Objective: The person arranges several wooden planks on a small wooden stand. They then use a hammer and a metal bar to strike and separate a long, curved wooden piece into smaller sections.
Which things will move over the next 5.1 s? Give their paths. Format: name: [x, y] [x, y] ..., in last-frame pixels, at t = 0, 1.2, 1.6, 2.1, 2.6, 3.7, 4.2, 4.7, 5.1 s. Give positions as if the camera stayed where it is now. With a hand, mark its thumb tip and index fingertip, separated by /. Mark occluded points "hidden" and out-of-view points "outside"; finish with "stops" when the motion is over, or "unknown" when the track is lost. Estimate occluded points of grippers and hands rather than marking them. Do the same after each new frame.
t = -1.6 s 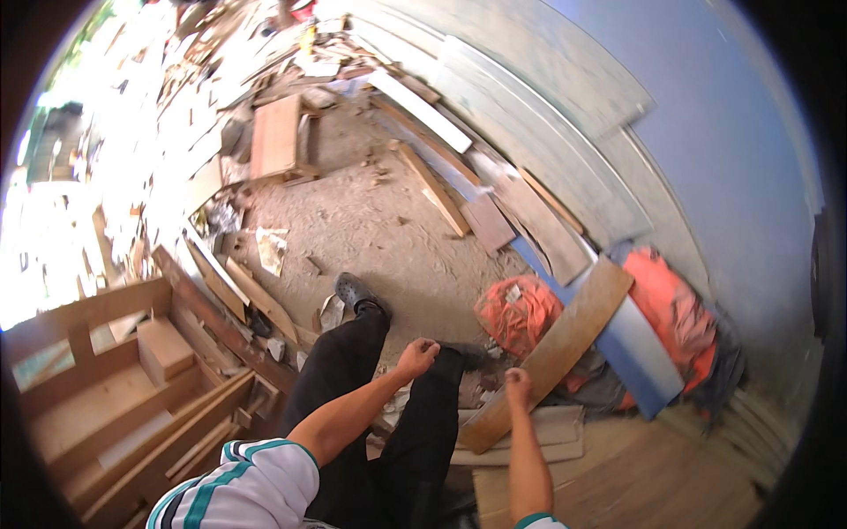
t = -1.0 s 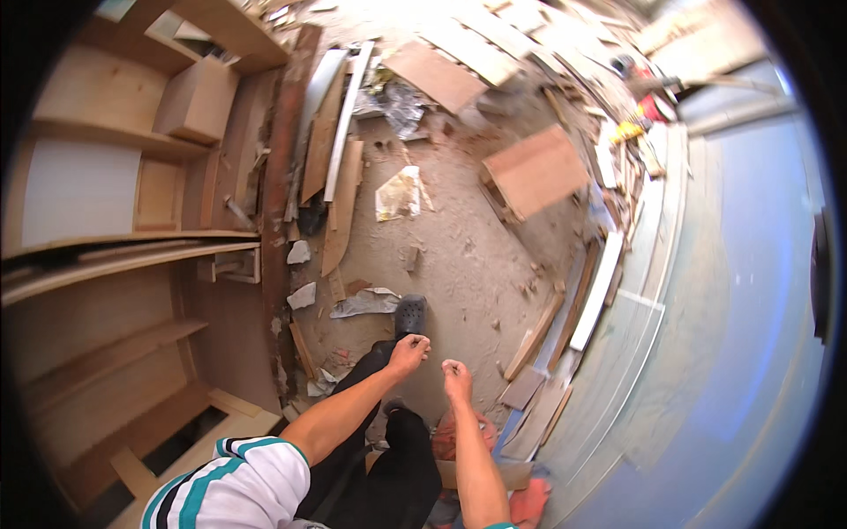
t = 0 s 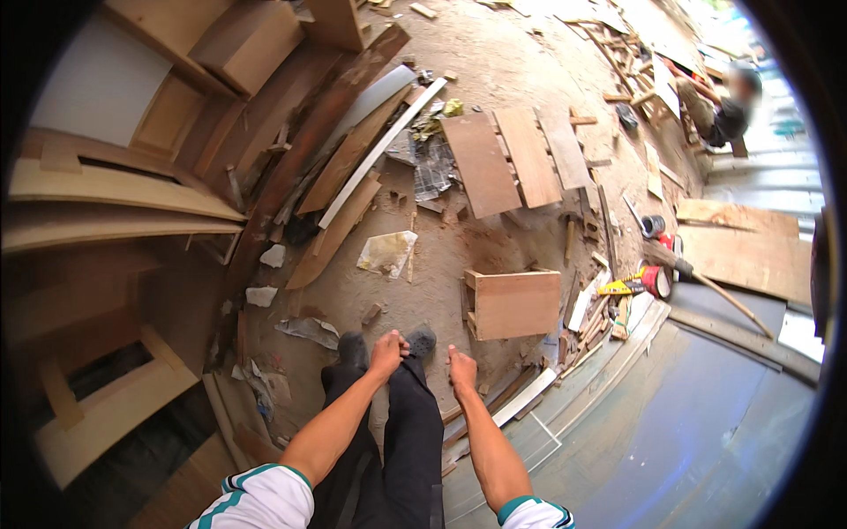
long weathered brown plank: [271, 192] [271, 192] [274, 184] [272, 180] [318, 185] [318, 206] [322, 272] [360, 325] [405, 326]
left hand: [396, 331]/[405, 339] [313, 253]/[319, 259] [353, 232]/[360, 239] [331, 214]/[347, 221] [317, 218]/[327, 229] [344, 236]/[348, 247] [329, 304]/[336, 311] [334, 355]/[340, 358] [337, 354]/[343, 356]
right hand: [451, 346]/[448, 365] [355, 153]/[352, 139] [334, 121]/[322, 114] [351, 129]/[347, 127] [373, 150]/[364, 151] [396, 154]/[384, 151] [380, 235]/[362, 229] [408, 308]/[392, 295] [429, 321]/[415, 306]

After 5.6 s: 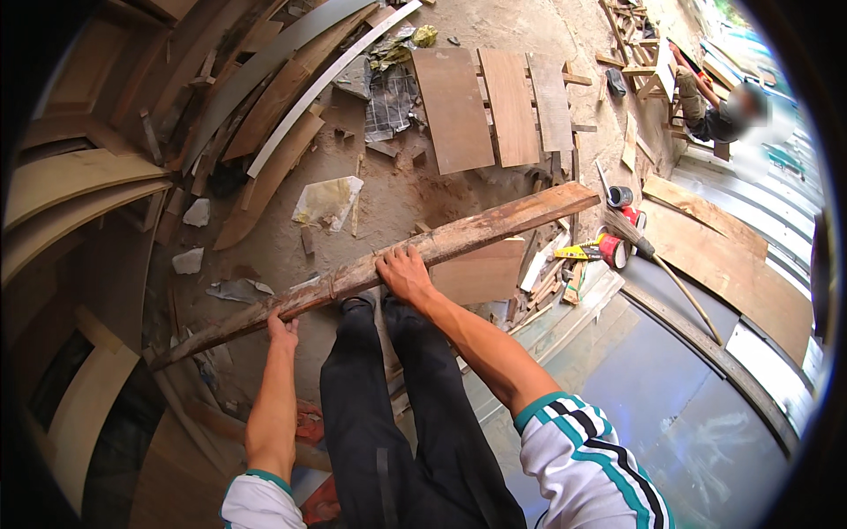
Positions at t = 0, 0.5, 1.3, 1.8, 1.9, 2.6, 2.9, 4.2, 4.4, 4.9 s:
long weathered brown plank: [371, 271] [378, 275] [409, 298] [439, 281] [438, 280] [410, 302] [410, 283] stops
left hand: [276, 304]/[280, 309] [291, 310]/[297, 311] [335, 302]/[329, 310] [327, 292]/[325, 295] [327, 294]/[324, 295] [330, 318]/[332, 315] [322, 299]/[328, 296] [303, 281]/[304, 289] [306, 272]/[310, 280] [308, 260]/[304, 266]
right hand: [386, 270]/[385, 264] [418, 274]/[412, 256] [467, 300]/[468, 297] [529, 291]/[550, 266] [534, 293]/[550, 269] [524, 309]/[529, 285] [509, 297]/[526, 270] [503, 282]/[523, 276] [504, 275]/[524, 269] [498, 267]/[520, 265]

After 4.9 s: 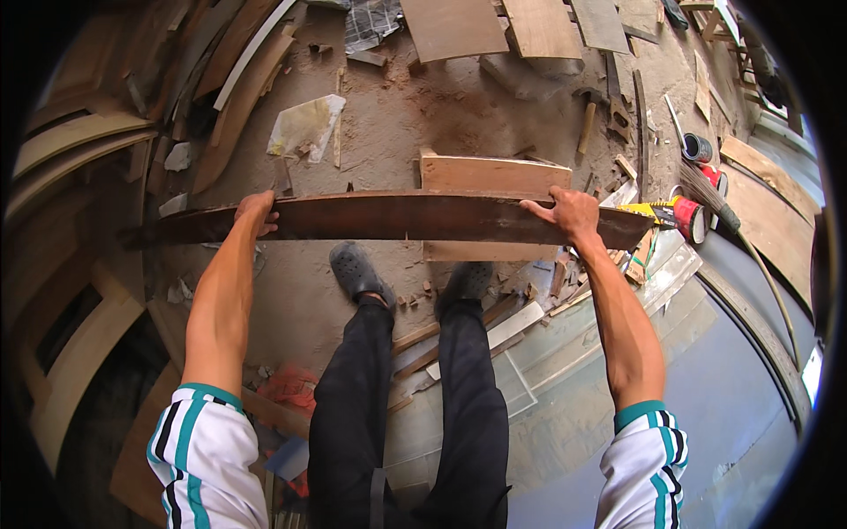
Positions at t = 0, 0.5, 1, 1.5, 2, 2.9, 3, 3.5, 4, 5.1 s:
long weathered brown plank: [390, 216] [421, 208] [446, 208] [462, 216] [444, 213] [419, 217] [417, 210] [392, 207] [367, 211] [386, 197]
claw hammer with wooden handle: [588, 119] [588, 119] [588, 119] [588, 119] [588, 119] [588, 119] [588, 119] [588, 119] [590, 106] [513, 235]
left hand: [268, 193]/[268, 202] [277, 181]/[265, 193] [396, 175]/[367, 182] [425, 184]/[387, 191] [423, 183]/[386, 190] [421, 178]/[398, 188] [419, 176]/[397, 187] [414, 162]/[394, 179] [415, 164]/[398, 182] [424, 158]/[403, 164]
right hand: [524, 202]/[561, 204] [522, 185]/[545, 158] [571, 186]/[592, 192] [593, 200]/[613, 209] [585, 199]/[607, 209] [588, 202]/[607, 205] [591, 198]/[608, 198] [582, 147]/[600, 157] [582, 123]/[592, 126] [588, 191]/[568, 180]

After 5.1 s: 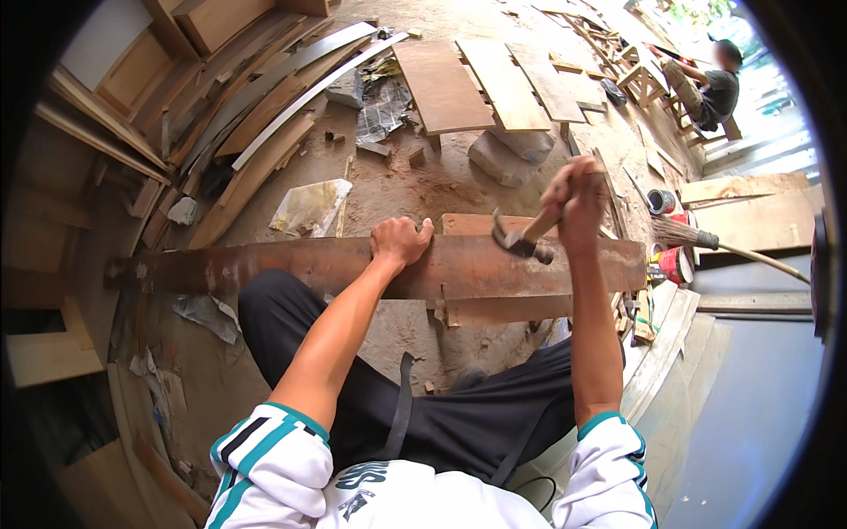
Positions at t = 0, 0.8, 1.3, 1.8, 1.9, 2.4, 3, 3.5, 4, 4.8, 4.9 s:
long weathered brown plank: [390, 267] [385, 263] [410, 261] [488, 260] stops
claw hammer with wooden handle: [539, 227] [441, 257] [491, 263] [489, 264] [487, 266] [459, 270] [457, 261] [459, 256] [453, 254] [430, 256] [429, 255]
left hand: [430, 223]/[408, 237] [428, 220]/[406, 232] [425, 219]/[407, 229] [476, 286]/[480, 247] [491, 298]/[493, 259] [477, 272]/[472, 263] [482, 273]/[472, 268] [479, 271]/[473, 265] [477, 270]/[472, 266] [464, 266]/[462, 268] [464, 266]/[462, 267]
right hand: [589, 165]/[570, 170] [413, 263]/[435, 257] [462, 248]/[469, 261] [474, 279]/[480, 259] [482, 282]/[482, 264] [529, 265]/[529, 259] [629, 374]/[630, 370] [611, 395]/[612, 395] [560, 406]/[563, 405] [560, 331]/[577, 334] [559, 326]/[578, 331]

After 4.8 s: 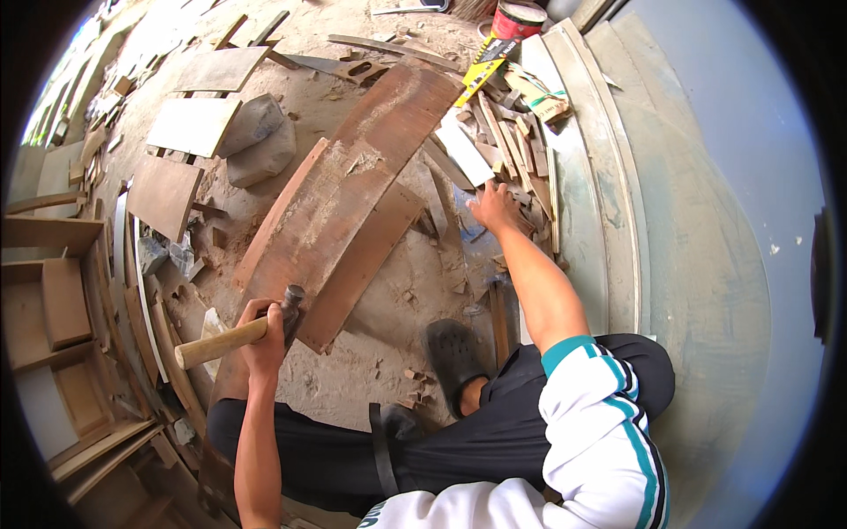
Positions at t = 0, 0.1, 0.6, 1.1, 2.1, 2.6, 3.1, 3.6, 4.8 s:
claw hammer with wooden handle: [242, 336] [241, 335] [241, 338] [241, 338] [242, 327] [208, 385] [205, 391] [206, 391] [207, 399]
short grey metal bar: hidden hidden [467, 190] [473, 190] [393, 167] [316, 283] [309, 298] [306, 306] [298, 317]
left hand: [273, 306]/[276, 307] [272, 306]/[276, 307] [268, 310]/[272, 311] [268, 309]/[272, 310] [275, 291]/[279, 296] [204, 300]/[220, 320] [192, 315]/[208, 338] [182, 332]/[201, 348] [195, 329]/[214, 350]
right hand: [471, 202]/[493, 184] [466, 199]/[491, 180] [463, 193]/[477, 188] [462, 193]/[471, 193] [393, 172]/[408, 163] [329, 281]/[340, 260] [320, 291]/[320, 269] [315, 304]/[312, 285] [314, 288]/[313, 267]

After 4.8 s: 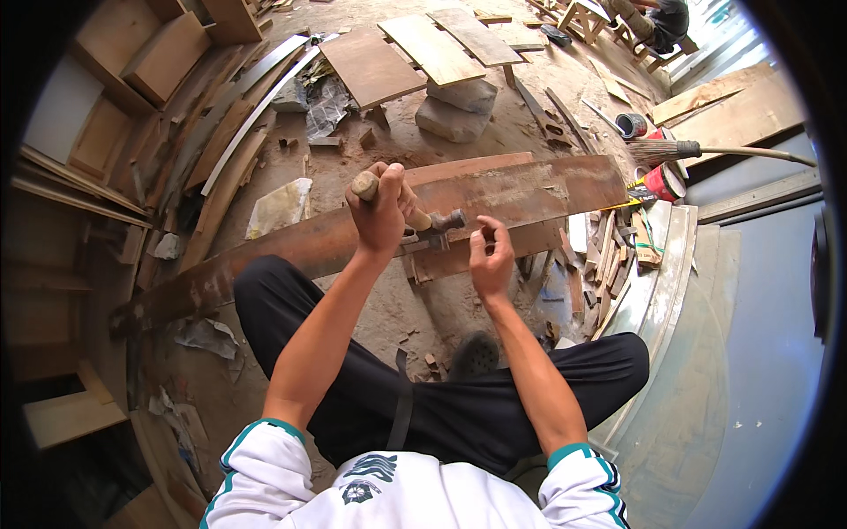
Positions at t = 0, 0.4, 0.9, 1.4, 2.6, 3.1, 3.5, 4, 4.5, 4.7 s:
long weathered brown plank: [351, 234] [351, 234] [351, 234] [351, 234] [351, 234] [351, 234] [351, 234] [393, 234] [380, 239] [381, 236]
claw hammer with wooden handle: [405, 212] [408, 211] [405, 210] [414, 210] [393, 226] [387, 232] stops
left hand: [397, 166]/[391, 195] [390, 173]/[387, 201] [401, 185]/[400, 216] [396, 181]/[394, 211] [415, 223]/[397, 206] [416, 254]/[373, 235] [554, 221]/[541, 181] [559, 227]/[549, 179] [561, 224]/[542, 181] [557, 220]/[536, 183]
right hand: [467, 232]/[474, 219] [461, 205]/[454, 194] [441, 180]/[459, 181] [439, 178]/[450, 180] [496, 226]/[506, 217] [627, 157]/[623, 165] [595, 209]/[603, 204] [603, 184]/[622, 172] [586, 184]/[591, 185] [600, 198]/[604, 204]

